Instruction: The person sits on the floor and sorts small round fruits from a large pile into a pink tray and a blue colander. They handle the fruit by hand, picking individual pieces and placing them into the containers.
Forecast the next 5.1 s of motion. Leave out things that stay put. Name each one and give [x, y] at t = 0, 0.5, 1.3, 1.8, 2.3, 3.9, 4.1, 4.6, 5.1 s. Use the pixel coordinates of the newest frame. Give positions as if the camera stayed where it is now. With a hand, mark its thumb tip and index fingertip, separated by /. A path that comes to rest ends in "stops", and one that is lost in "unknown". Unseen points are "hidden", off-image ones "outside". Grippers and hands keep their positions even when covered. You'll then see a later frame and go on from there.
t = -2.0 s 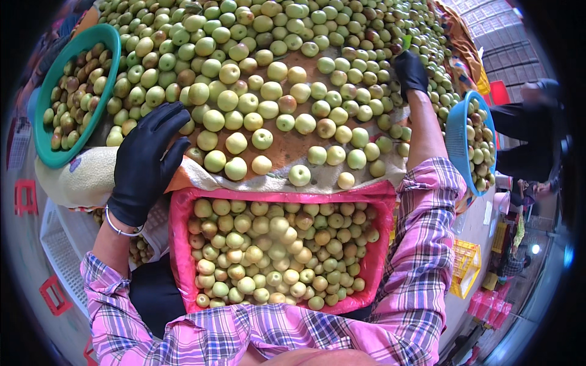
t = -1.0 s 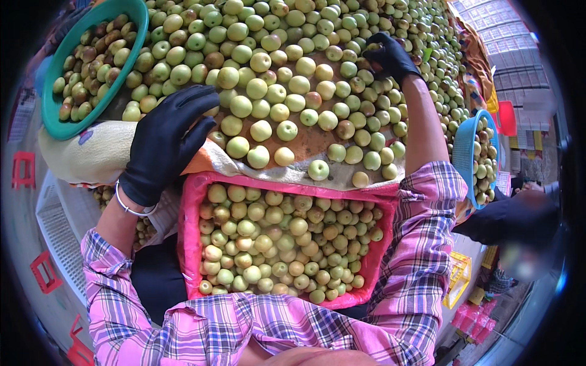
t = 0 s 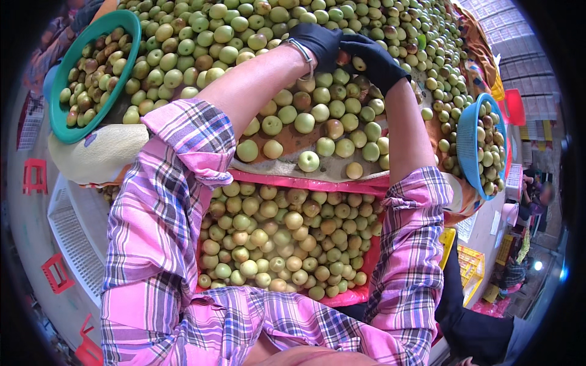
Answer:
red-blushed round fruit: [342, 59] [333, 58] [345, 166] [342, 226] [283, 240] [132, 221] [76, 218] hidden hidden
yellow fruit with brown patches: [359, 63] [352, 63] [370, 175] [350, 239] hidden [269, 250] [261, 256] [286, 263] [375, 237]
pale green round fruit: hidden [322, 44] [334, 142] hidden hidden hidden hidden hidden hidden
left hand: [331, 63]/[334, 39] [321, 67]/[325, 41] [318, 178]/[341, 134] [326, 259]/[343, 242] [282, 255]/[288, 239] [142, 232]/[133, 217] [82, 217]/[77, 212] [94, 211]/[89, 195] [246, 227]/[246, 218]
right hand: [344, 44]/[335, 38] [336, 68]/[326, 46] [351, 146]/[336, 131] [365, 216]/[347, 210] [297, 219]/[279, 209] [266, 262]/[261, 232] [262, 269]/[254, 238] [286, 274]/[284, 249] [371, 244]/[379, 228]

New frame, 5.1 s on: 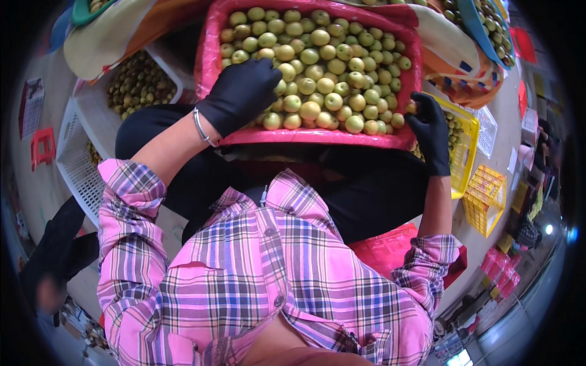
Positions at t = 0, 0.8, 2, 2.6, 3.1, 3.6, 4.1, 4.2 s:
green fruit with brown marks: hidden [356, 52] [327, 54] [315, 62] [287, 127] [266, 162] hidden hidden
left hand: [270, 93]/[270, 81] [275, 100]/[282, 91] [322, 64]/[326, 48] [309, 73]/[311, 54] [287, 122]/[294, 113] [257, 158]/[270, 150] [251, 91]/[261, 78] [254, 91]/[261, 79]
right hand: [408, 116]/[413, 96] [354, 67]/[356, 47] [328, 72]/[333, 42] [311, 81]/[321, 50] [289, 138]/[282, 113] [273, 172]/[264, 145] [298, 92]/[297, 67] [312, 86]/[315, 62]

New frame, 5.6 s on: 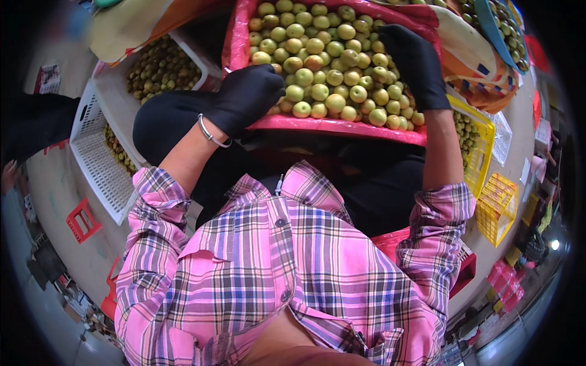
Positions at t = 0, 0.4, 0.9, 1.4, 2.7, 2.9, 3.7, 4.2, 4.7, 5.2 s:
small yellow-green fruit: hidden hidden hidden hidden hidden hidden outside outside [431, 57] [434, 94]
left hand: [278, 93]/[282, 85] [332, 67]/[347, 53] [340, 69]/[336, 67] [317, 59]/[319, 45] [284, 26]/[290, 3] [299, 54]/[309, 27] [295, 57]/[307, 29] [295, 55]/[306, 30] [302, 42]/[315, 21] [293, 31]/[303, 11]
right hand: [383, 38]/[382, 28] [378, 76]/[383, 65] [371, 77]/[372, 75] outside [466, 38]/[474, 25] [487, 29]/[494, 23] outside outside [431, 67]/[434, 47] [425, 97]/[435, 85]

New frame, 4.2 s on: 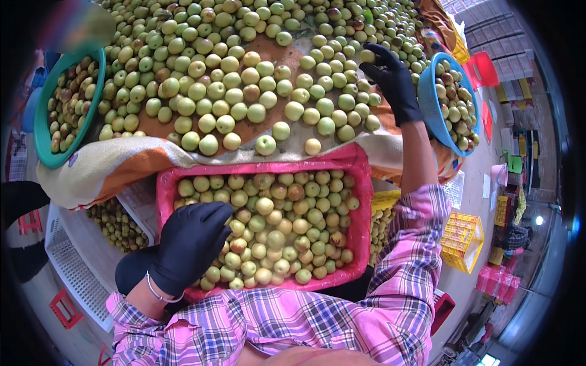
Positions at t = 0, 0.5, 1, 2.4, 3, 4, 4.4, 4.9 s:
small yellow-green fruit: [367, 57] [349, 175] [352, 211] hidden hidden hidden hidden hidden
left hand: [226, 232]/[230, 210] [229, 222]/[235, 205] [222, 210]/[226, 190] [222, 218]/[224, 199] [228, 249]/[231, 225] [207, 239]/[206, 216] [206, 249]/[205, 218] [210, 259]/[208, 226]
right hand: [362, 67]/[367, 48] [349, 184]/[352, 164] [345, 216]/[353, 203] [332, 220]/[333, 201] [342, 28]/[358, 18] [252, 92]/[243, 67] [266, 50]/[271, 45] [253, 16]/[257, 6]

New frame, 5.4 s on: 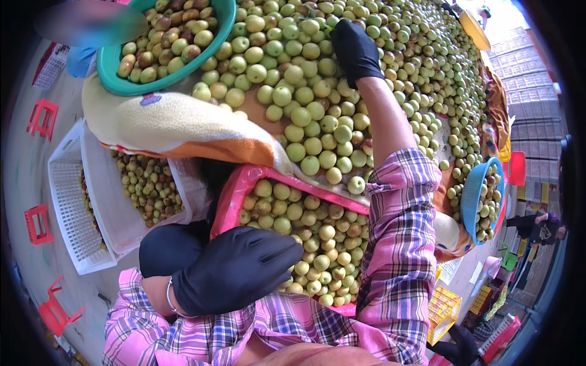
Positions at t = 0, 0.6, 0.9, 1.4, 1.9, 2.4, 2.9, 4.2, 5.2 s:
pale yellow-green round fruit: hidden hidden [348, 51] [242, 166] [315, 226] [331, 275] [282, 270] hidden hidden
reddish-brown and green fruit: hidden hidden hidden hidden hidden [317, 312] hidden [259, 292] [290, 297]
left hand: [282, 281]/[299, 252] [269, 290]/[289, 268] [270, 281]/[284, 257] [207, 166]/[203, 148] [259, 212]/[270, 185] [253, 202]/[264, 197] [259, 234]/[266, 219] [258, 281]/[278, 263] [254, 242]/[259, 234]
right hand: [334, 31]/[339, 31] [338, 59]/[343, 55] [342, 57]/[343, 45] [243, 175]/[226, 122] [322, 230]/[332, 187] [328, 279]/[329, 259] [270, 279]/[285, 257] [263, 277]/[275, 262] [300, 287]/[305, 261]

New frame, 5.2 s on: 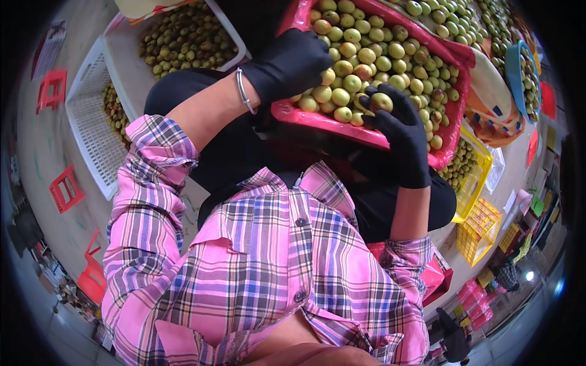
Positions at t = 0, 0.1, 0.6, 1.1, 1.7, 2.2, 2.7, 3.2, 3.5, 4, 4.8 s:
reddish-brown and green fruit: [381, 102] [370, 106] [346, 105] [334, 110] [330, 118] [324, 128] stops
green fruit with a red spot: hidden hidden hidden hidden hidden hidden hidden hidden outside [422, 8] [405, 81]
left hand: [317, 70]/[322, 60] [325, 76]/[330, 70] [324, 84]/[339, 77] [322, 118]/[336, 100] [319, 117]/[315, 108] [340, 63]/[341, 55] [348, 35]/[351, 20] [367, 76]/[384, 53] [370, 81]/[389, 53] [375, 43]/outside [341, 69]/[342, 46]
right hand: [382, 111]/[381, 85] [364, 114]/[368, 90] [341, 106]/[341, 101] [394, 102]/[386, 93] [423, 112]/[420, 98] [399, 97]/[406, 83] [374, 89]/[392, 75] outside outside [417, 7]/[411, 2] [405, 92]/[401, 69]

